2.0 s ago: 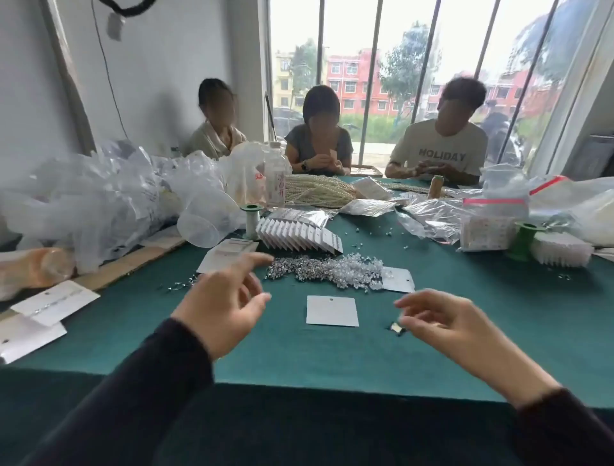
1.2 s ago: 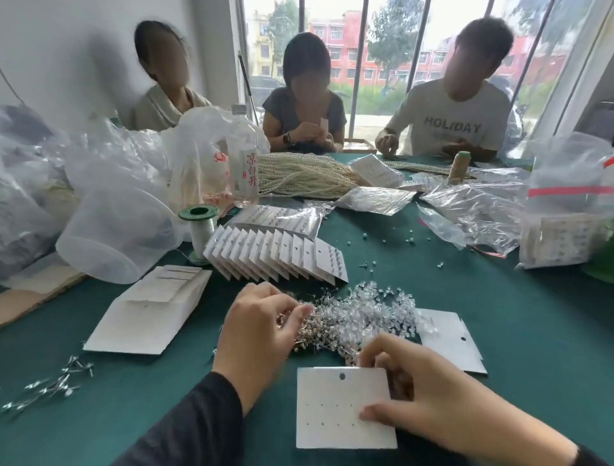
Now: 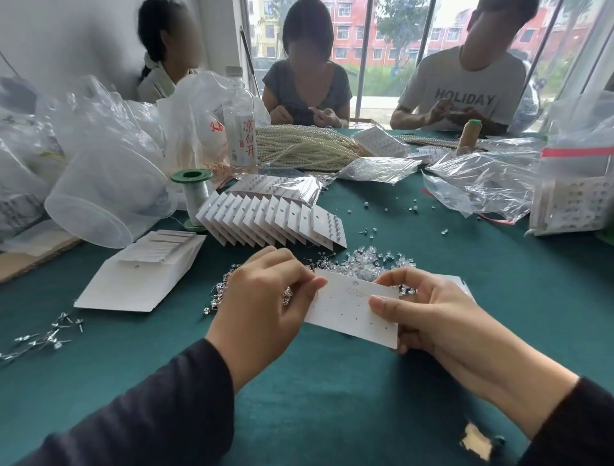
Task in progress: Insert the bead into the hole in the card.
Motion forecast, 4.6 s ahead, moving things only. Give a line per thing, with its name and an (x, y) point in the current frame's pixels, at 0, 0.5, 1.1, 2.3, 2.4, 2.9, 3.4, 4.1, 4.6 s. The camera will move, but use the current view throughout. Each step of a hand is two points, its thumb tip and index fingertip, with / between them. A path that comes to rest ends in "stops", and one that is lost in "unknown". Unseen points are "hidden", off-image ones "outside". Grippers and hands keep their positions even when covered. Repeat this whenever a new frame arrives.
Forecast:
white perforated earring card: (351, 308) (357, 283) (302, 258) (329, 264) (331, 264) stops
left hand: (320, 274)/(309, 286) (325, 289)/(322, 290) (302, 278)/(313, 288) (325, 286)/(335, 298) (326, 288)/(336, 299) (328, 289)/(341, 304) (326, 294)/(336, 308) (324, 294)/(332, 316) (324, 298)/(339, 320)
right hand: (367, 304)/(367, 287) (400, 259)/(382, 270) (367, 287)/(357, 267) (366, 275)/(360, 273) (352, 285)/(347, 281) (341, 303)/(333, 305) (341, 304)/(341, 307) (345, 319)/(343, 321) (336, 306)/(336, 310)

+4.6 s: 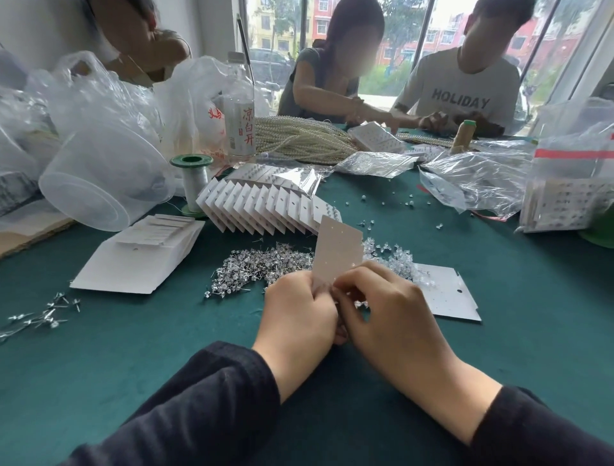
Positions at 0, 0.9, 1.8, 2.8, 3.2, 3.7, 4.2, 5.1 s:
white perforated earring card: (337, 253) (345, 246) (339, 248) (379, 275) (376, 279) (372, 287) (366, 295) (373, 282)
left hand: (325, 284)/(340, 304) (342, 275)/(345, 293) (340, 272)/(346, 269) (301, 249)/(289, 252) (306, 239)/(308, 242) (331, 263)/(340, 265) (360, 258)/(369, 241) (375, 271)/(373, 241)
right hand: (338, 291)/(337, 295) (346, 286)/(343, 288) (344, 284)/(343, 290) (394, 251)/(381, 242) (388, 251)/(372, 243) (390, 260)/(367, 251) (379, 269)/(343, 254) (371, 282)/(351, 270)

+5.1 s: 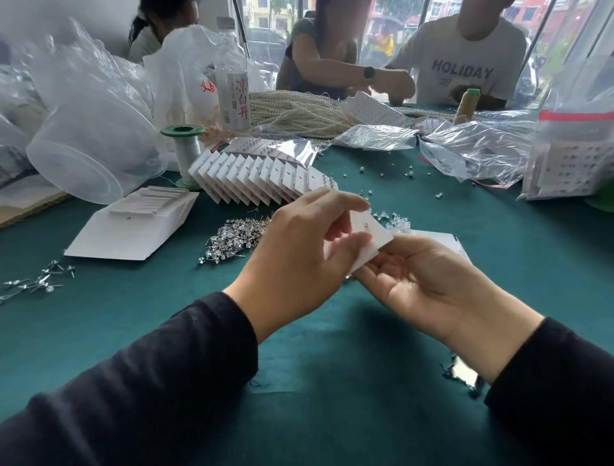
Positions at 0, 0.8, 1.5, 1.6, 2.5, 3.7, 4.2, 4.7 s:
white perforated earring card: (366, 240) (312, 237) (329, 268) (331, 270) (336, 279) (327, 272) stops
left hand: (368, 230)/(367, 201) (308, 213)/(321, 223) (330, 245)/(341, 255) (334, 247)/(344, 258) (341, 255)/(339, 268) (321, 243)/(318, 261) (324, 243)/(324, 259) (329, 246)/(323, 260)
right hand: (364, 239)/(344, 227) (373, 248)/(371, 240) (367, 224)/(372, 232) (352, 236)/(354, 241) (354, 252)/(351, 252) (385, 238)/(380, 241) (372, 243)/(370, 247) (380, 227)/(384, 246)

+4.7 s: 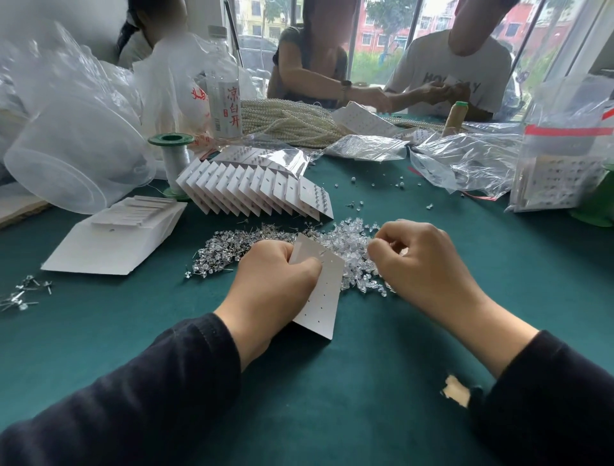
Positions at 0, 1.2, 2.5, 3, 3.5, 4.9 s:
white perforated earring card: (319, 286) (320, 287) (322, 289) (322, 293) (321, 298) (363, 248)
left hand: (319, 260)/(313, 274) (313, 260)/(316, 273) (323, 260)/(330, 276) (320, 262)/(328, 279) (321, 261)/(325, 270) (314, 212)/(304, 231)
right hand: (371, 240)/(375, 260) (366, 255)/(350, 248) (329, 266)/(332, 266) (328, 259)/(330, 267) (319, 270)/(332, 281) (368, 233)/(364, 233)

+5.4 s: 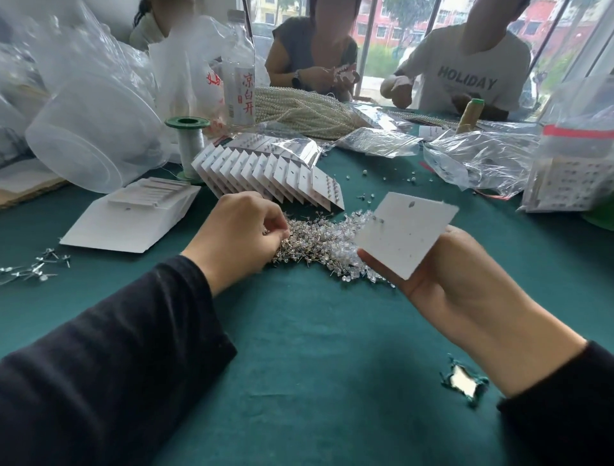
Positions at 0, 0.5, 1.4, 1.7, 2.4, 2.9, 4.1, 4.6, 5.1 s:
white perforated earring card: (406, 233) (394, 247) (386, 258) (382, 260) (368, 252) (316, 237) (326, 262) stops
left hand: (287, 225)/(288, 228) (314, 211)/(314, 220) (354, 261)/(360, 257) (357, 266)/(360, 266) (371, 224)/(376, 257) (311, 234)/(315, 227) (328, 250)/(329, 249) (327, 257)/(312, 263) (323, 258)/(307, 264)
right hand: (384, 230)/(383, 222) (382, 236)/(370, 222) (359, 243)/(343, 228) (362, 260)/(349, 239) (366, 230)/(356, 234) (381, 240)/(366, 231) (336, 254)/(331, 255) (337, 263)/(342, 272) (332, 258)/(332, 261)

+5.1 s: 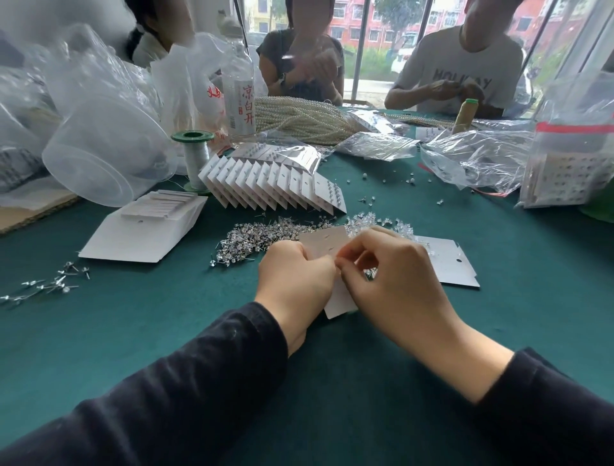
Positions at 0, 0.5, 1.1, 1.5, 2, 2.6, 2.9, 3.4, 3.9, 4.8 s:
white perforated earring card: (333, 267) (328, 266) (330, 266) (375, 228) (393, 231) (381, 240) (381, 243) (372, 244) (315, 226) (323, 237)
left hand: (329, 260)/(314, 266) (321, 261)/(322, 254) (332, 264)/(324, 262) (310, 203)/(305, 207) (300, 225)/(295, 225) (363, 246)/(364, 257) (364, 252)/(368, 261) (383, 229)/(385, 274) (318, 239)/(322, 230) (320, 244)/(323, 238)
right hand: (338, 259)/(338, 262) (336, 255)/(332, 263) (338, 259)/(338, 268) (384, 220)/(379, 222) (374, 238)/(369, 218) (363, 249)/(359, 233) (363, 245)/(358, 236) (368, 236)/(368, 241) (374, 264)/(369, 251) (377, 257)/(370, 257)

